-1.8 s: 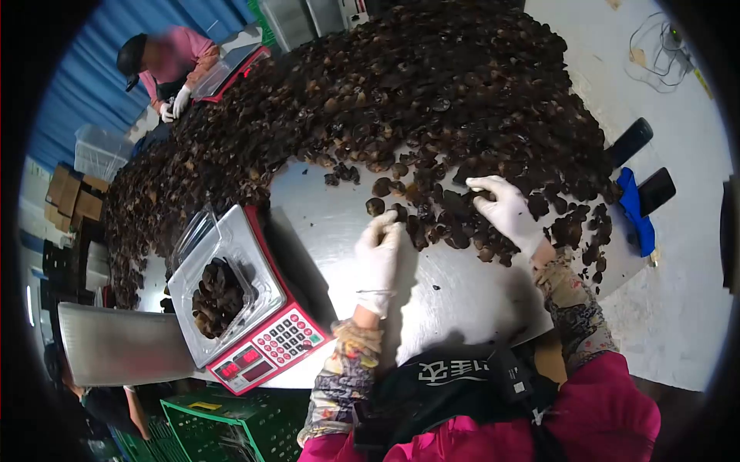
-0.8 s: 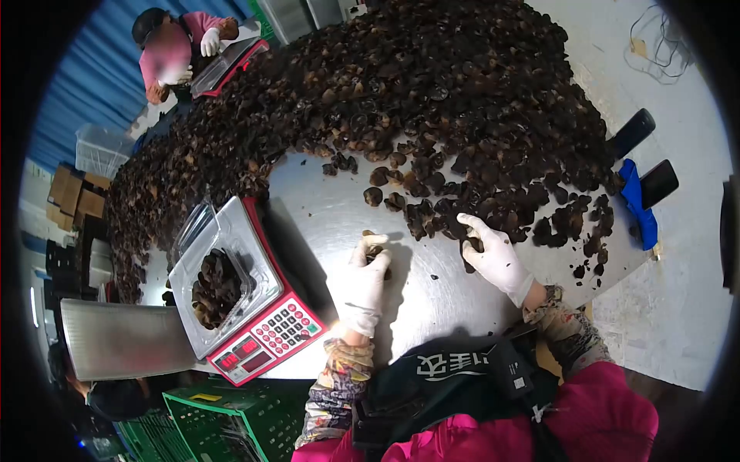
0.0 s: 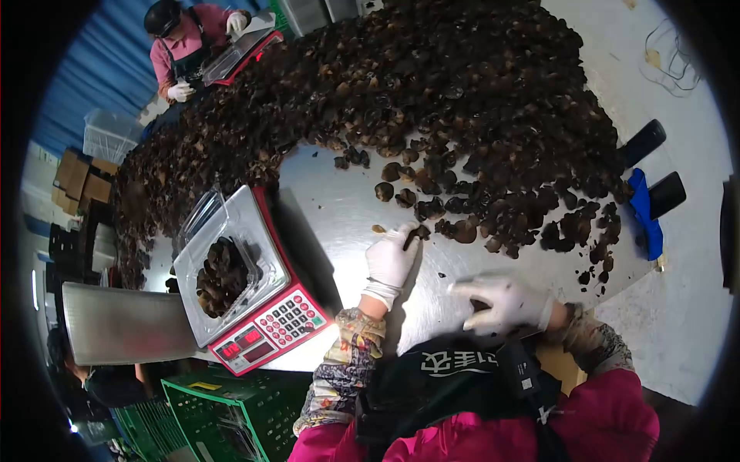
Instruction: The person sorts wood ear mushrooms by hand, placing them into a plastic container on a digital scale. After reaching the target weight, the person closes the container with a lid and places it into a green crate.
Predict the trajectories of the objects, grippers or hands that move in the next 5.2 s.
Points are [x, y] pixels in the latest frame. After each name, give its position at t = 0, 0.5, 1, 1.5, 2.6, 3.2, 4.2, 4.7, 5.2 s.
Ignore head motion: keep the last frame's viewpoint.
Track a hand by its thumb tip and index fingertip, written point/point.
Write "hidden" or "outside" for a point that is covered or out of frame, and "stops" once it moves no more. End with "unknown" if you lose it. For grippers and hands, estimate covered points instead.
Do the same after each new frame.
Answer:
clear plastic clamshell container: [221, 266] [221, 266] [221, 266] [221, 266] [221, 271] [236, 265] [224, 451] [297, 460] hidden
handful of wood ear mushrooms: [412, 238] [405, 256] [201, 285] hidden hidden hidden hidden hidden hidden
handful of wood ear mushrooms: [481, 305] [414, 287] [325, 259] [215, 244] [297, 268] [300, 261] [280, 316] [298, 300] [412, 289]
left hand: [416, 240]/[412, 225] [417, 251]/[418, 252] [201, 274]/[197, 269] [170, 308]/[162, 277] [150, 277]/[167, 257] [206, 314]/[210, 299] outside outside [243, 441]/[233, 437]
right hand: [469, 319]/[457, 294] [473, 346]/[459, 341] [299, 289]/[290, 273] [192, 268]/[193, 253] [244, 264]/[250, 274] [252, 260]/[260, 270] [232, 328]/[240, 330] [254, 305]/[260, 309] [371, 280]/[369, 283]

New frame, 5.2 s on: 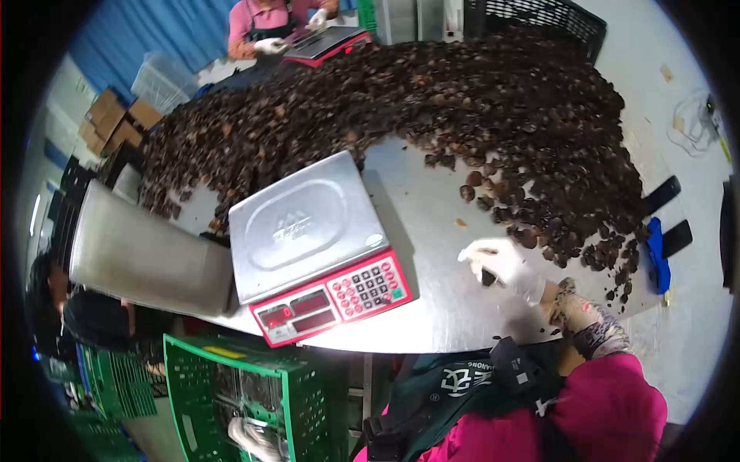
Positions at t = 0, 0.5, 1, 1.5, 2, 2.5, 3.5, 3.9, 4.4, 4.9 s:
clear plastic clamshell container: hidden hidden hidden [115, 150] [322, 210] [325, 219] [311, 220] stops
handful of wood ear mushrooms: [488, 276] [479, 181] [471, 182] [436, 161] [431, 173] [420, 163] [321, 245] stops
handful of wood ear mushrooms: hidden hidden hidden hidden hidden hidden hidden [456, 272] [461, 288] [469, 289]
left hand: [249, 425]/[237, 418] [83, 246]/[70, 229] [72, 251]/[71, 254] [133, 240]/[127, 222] [318, 271]/[298, 242] [296, 252]/[274, 228] [444, 262]/[444, 249] [444, 257]/[459, 252] [463, 273]/[469, 259] [474, 272]/[479, 262]
right hand: [469, 255]/[463, 259] [481, 184]/[484, 176] [474, 179]/[472, 170] [445, 155]/[443, 151] [431, 155]/[431, 150] [419, 136]/[412, 132] [405, 167]/[394, 159] [484, 211]/[480, 205] [512, 183]/[518, 175] [553, 247]/[554, 244]

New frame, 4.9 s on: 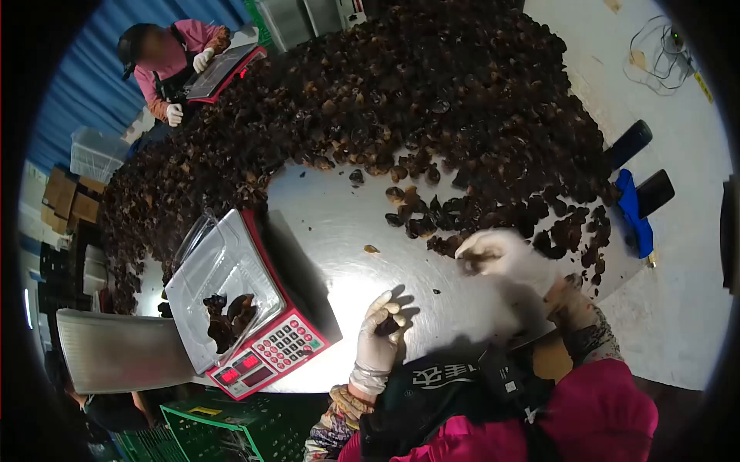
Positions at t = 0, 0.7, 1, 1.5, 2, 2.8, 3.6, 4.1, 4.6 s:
handful of wood ear mushrooms: [387, 327] [408, 326] [415, 324] [343, 275] [357, 264] [373, 292] [377, 279] [361, 293] [205, 321]
left hand: [386, 310]/[398, 291] [402, 320]/[415, 296] [396, 302]/[426, 302] [336, 257]/[341, 256] [365, 258]/[351, 244] [355, 269]/[373, 261] [383, 261]/[385, 264] [349, 288]/[366, 277] [191, 316]/[194, 315]
right hand: [481, 262]/[482, 258] [463, 256]/[467, 250] [437, 299]/[439, 290] [456, 249]/[459, 243] [442, 256]/[443, 251] [455, 218]/[464, 217] [465, 216]/[459, 208] [456, 223]/[454, 226] [234, 308]/[225, 294]

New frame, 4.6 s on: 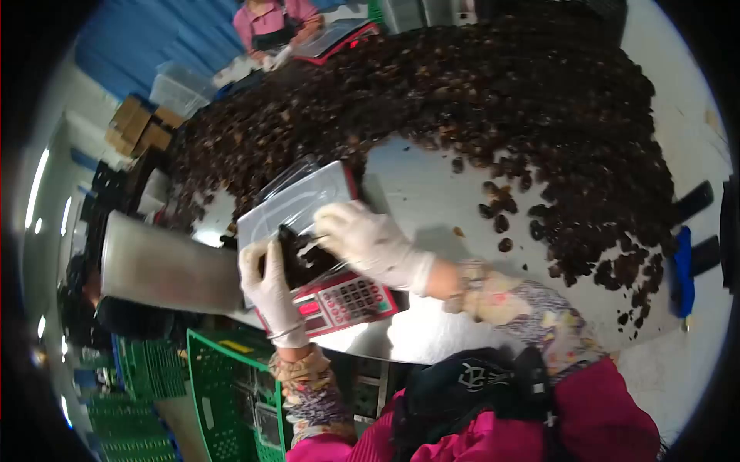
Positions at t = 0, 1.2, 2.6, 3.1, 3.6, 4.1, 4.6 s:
handful of wood ear mushrooms: hidden hidden [454, 230] [459, 243] [486, 241] [493, 276] [489, 270]
handful of wood ear mushrooms: hidden [545, 207] [536, 202] [524, 187] [554, 224] [503, 273] hidden
left hand: [277, 243]/[279, 244] [443, 266]/[443, 253] [453, 223]/[460, 220] [467, 232]/[471, 235] [494, 237]/[494, 236] [495, 254]/[510, 257] [480, 251]/[494, 250]
right hand: [329, 245]/[324, 230] [546, 198]/[545, 200] [524, 181]/[517, 186] [512, 189]/[510, 188] [548, 225]/[549, 217] [507, 276]/[507, 262] [528, 218]/[531, 206]

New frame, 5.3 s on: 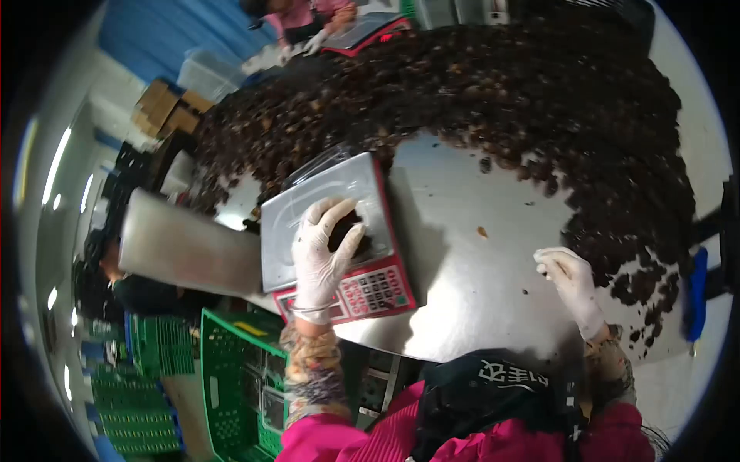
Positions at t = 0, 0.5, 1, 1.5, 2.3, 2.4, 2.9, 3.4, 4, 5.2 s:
left hand: [360, 232]/[354, 210] [267, 261]/[266, 238] [462, 218]/[433, 200] [451, 154]/[451, 148] [451, 150]/[453, 135] [451, 151]/[453, 141] [466, 175]/[468, 168] [475, 176]/[482, 165] [505, 198]/[507, 182] [576, 341]/[595, 321]
right hand: [546, 262]/[539, 258] [554, 278]/[547, 277] [554, 295]/[552, 295] [553, 297]/[554, 294] [551, 297]/[554, 295] [552, 296]/[554, 295] [554, 296]/[554, 294] [554, 295]/[555, 293] [553, 295]/[555, 295] [594, 217]/[581, 215]

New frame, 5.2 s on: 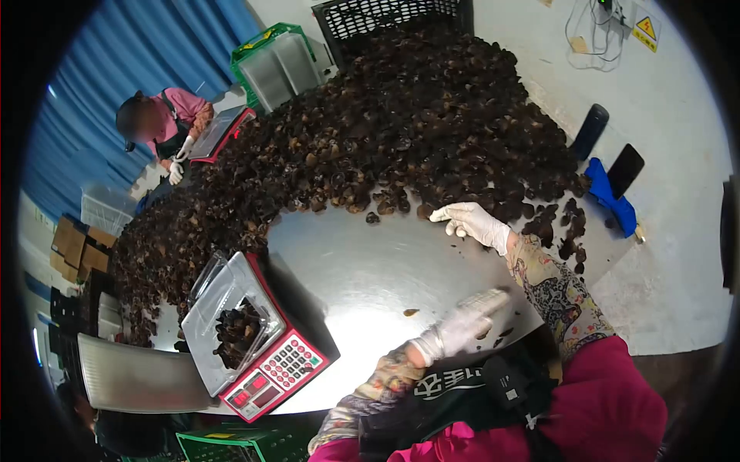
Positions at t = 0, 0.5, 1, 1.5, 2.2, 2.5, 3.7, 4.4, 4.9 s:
handful of wood ear mushrooms: hidden hidden hidden hidden [517, 270] [451, 307] [456, 296] [462, 298] [465, 296]
left hand: [485, 318]/[495, 292] [473, 263]/[470, 239] [420, 329]/[396, 296] [477, 323]/[467, 289] [446, 294]/[452, 277] [441, 284]/[465, 285] [455, 282]/[466, 262] [457, 280]/[472, 273] [463, 279]/[475, 270]
right hand: [447, 210]/[436, 215] [506, 226]/[490, 226] [549, 239]/[533, 243] [519, 245]/[512, 237] [516, 267]/[516, 266] [505, 265]/[508, 258] [490, 271]/[493, 267] [550, 232]/[559, 238] [554, 236]/[556, 233]

